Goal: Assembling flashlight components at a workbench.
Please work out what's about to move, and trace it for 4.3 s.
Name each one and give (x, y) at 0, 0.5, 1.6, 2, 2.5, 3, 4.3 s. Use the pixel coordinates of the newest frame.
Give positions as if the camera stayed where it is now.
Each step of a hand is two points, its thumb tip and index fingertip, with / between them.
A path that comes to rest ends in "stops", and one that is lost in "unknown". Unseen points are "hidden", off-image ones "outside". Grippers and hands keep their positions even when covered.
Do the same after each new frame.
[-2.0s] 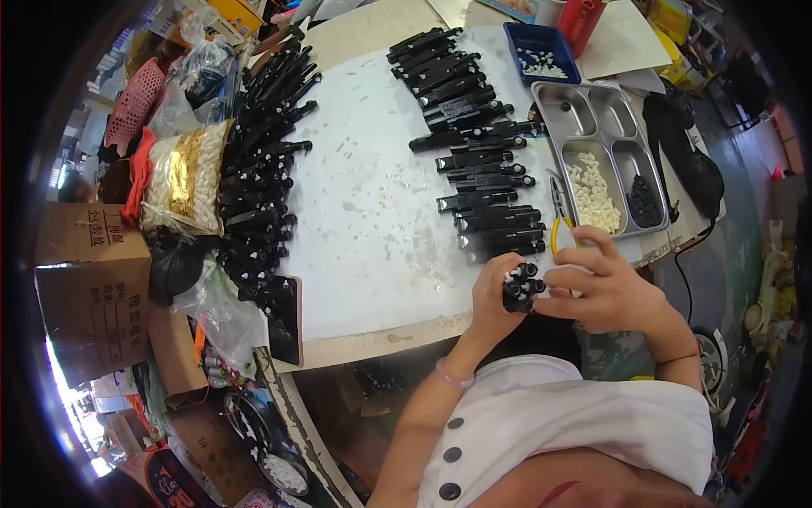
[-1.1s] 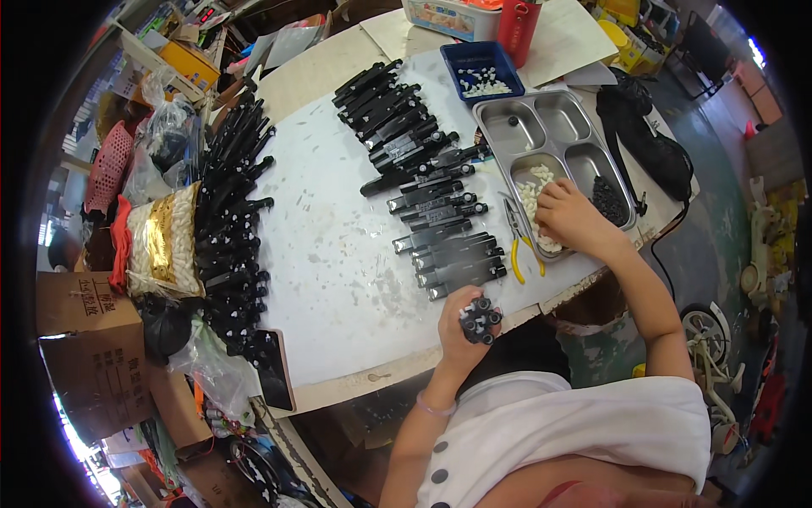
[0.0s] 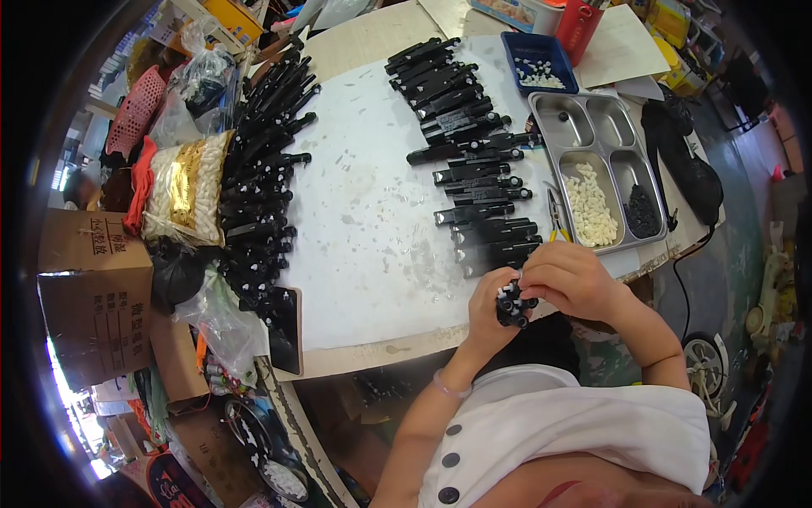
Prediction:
right hand: (527, 293)/(529, 279) (554, 299)/(552, 289) (545, 292)/(548, 284) (600, 215)/(603, 210) (572, 279)/(568, 277) (533, 317)/(535, 299) (544, 318)/(545, 311)

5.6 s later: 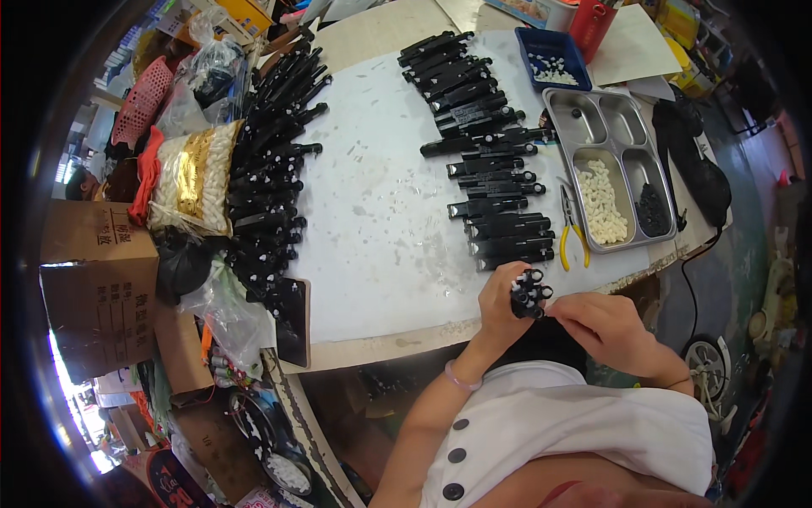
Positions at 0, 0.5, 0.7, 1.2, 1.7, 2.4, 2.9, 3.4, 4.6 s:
bundle of black flashlight bodies: (529, 293) (529, 292) (529, 293) (527, 294) (524, 297) (530, 295) (531, 292) (527, 294) (501, 151)
left hand: (543, 287)/(526, 268) (542, 290)/(525, 268) (541, 286)/(525, 268) (539, 287)/(525, 271) (537, 291)/(524, 270) (543, 292)/(526, 267) (543, 295)/(528, 265) (537, 290)/(529, 265) (517, 179)/(515, 121)
right hand: (562, 323)/(555, 310) (546, 325)/(542, 306) (549, 324)/(547, 308) (561, 325)/(561, 318) (568, 309)/(573, 303) (588, 244)/(592, 238) (546, 302)/(552, 298) (546, 309)/(541, 295) unknown

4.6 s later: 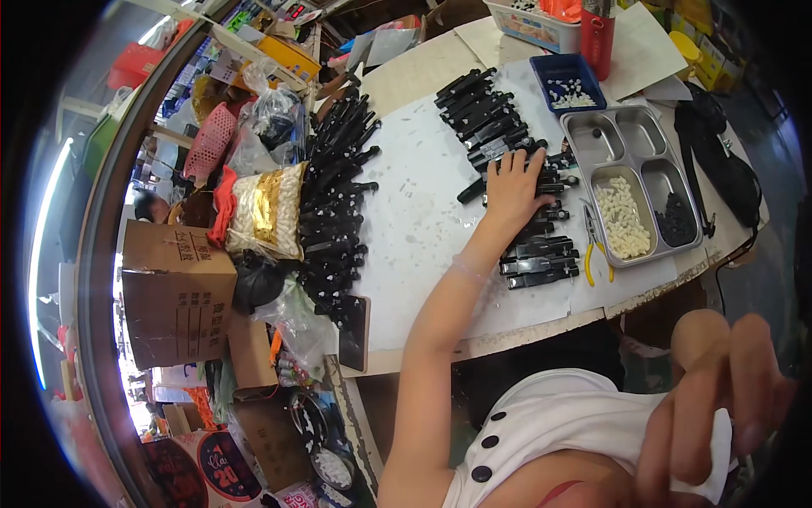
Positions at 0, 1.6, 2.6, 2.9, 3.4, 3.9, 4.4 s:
bundle of black flashlight bodies: hidden (340, 152) (341, 147) (448, 260) (438, 315) (430, 305) (521, 335)
left hand: (549, 202)/(539, 149) (348, 185)/(346, 149) (361, 162)/(337, 131) (466, 273)/(431, 226) (482, 301)/(459, 275) (455, 299)/(425, 281) (538, 335)/(532, 305)

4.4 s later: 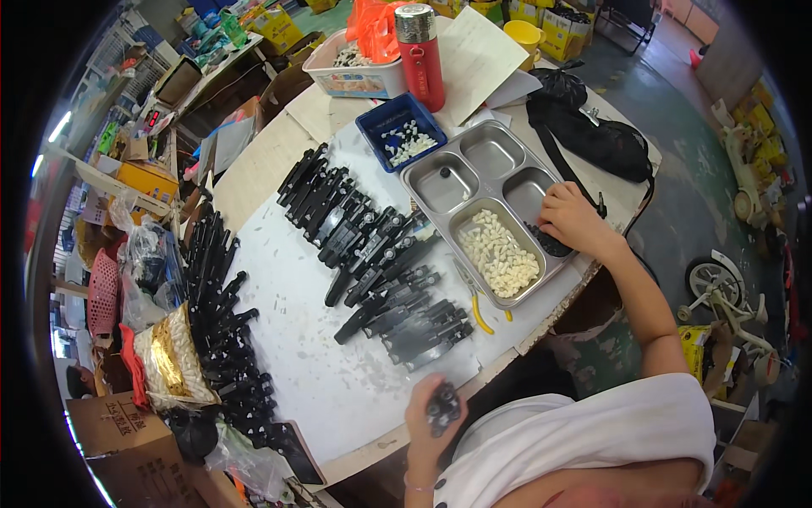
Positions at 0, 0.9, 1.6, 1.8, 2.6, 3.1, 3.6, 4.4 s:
bundle of black flashlight bodies: (443, 408) (480, 370) stops
left hand: (461, 398)/(439, 379) (494, 360)/(465, 346) stops
right hand: (545, 229)/(547, 223) (528, 240)/(529, 232) (489, 356)/(472, 346) (491, 359)/(472, 347) (485, 363)/(479, 367) (493, 357)/(483, 359) (499, 374)/(488, 374) (500, 366)/(494, 372)

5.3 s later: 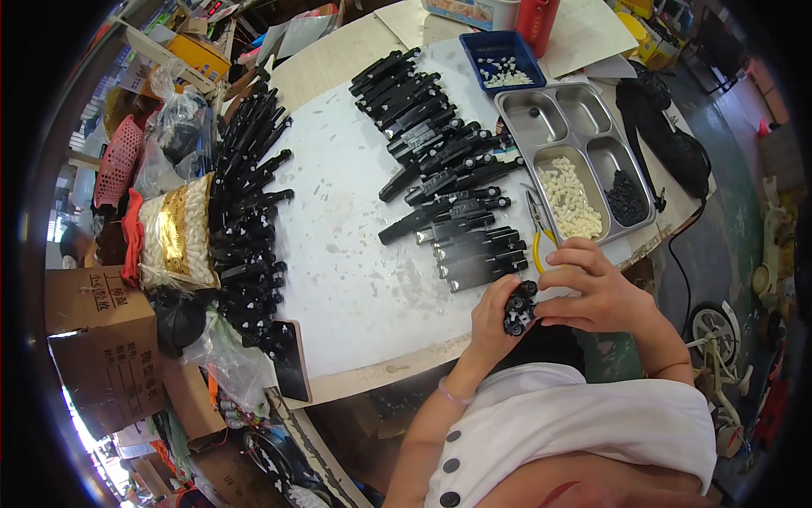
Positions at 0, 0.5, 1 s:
right hand: (547, 320)/(544, 307) (548, 302)/(546, 287) (548, 306)/(547, 288)

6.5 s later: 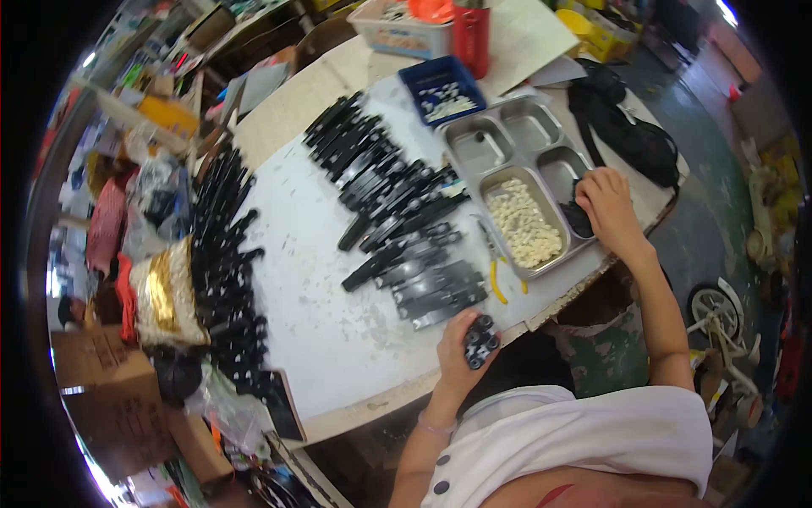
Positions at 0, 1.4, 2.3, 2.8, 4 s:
bundle of black flashlight bodies: (480, 342) (494, 335) (503, 319) (496, 326) (496, 330)
left hand: (497, 334)/(475, 312) (507, 333)/(481, 308) (510, 328)/(487, 300) (507, 329)/(485, 303) (502, 333)/(482, 308)
right hand: (577, 213)/(578, 205) (499, 348)/(494, 336) (388, 398)/(386, 392) (385, 405)/(385, 401) (521, 358)/(499, 354)

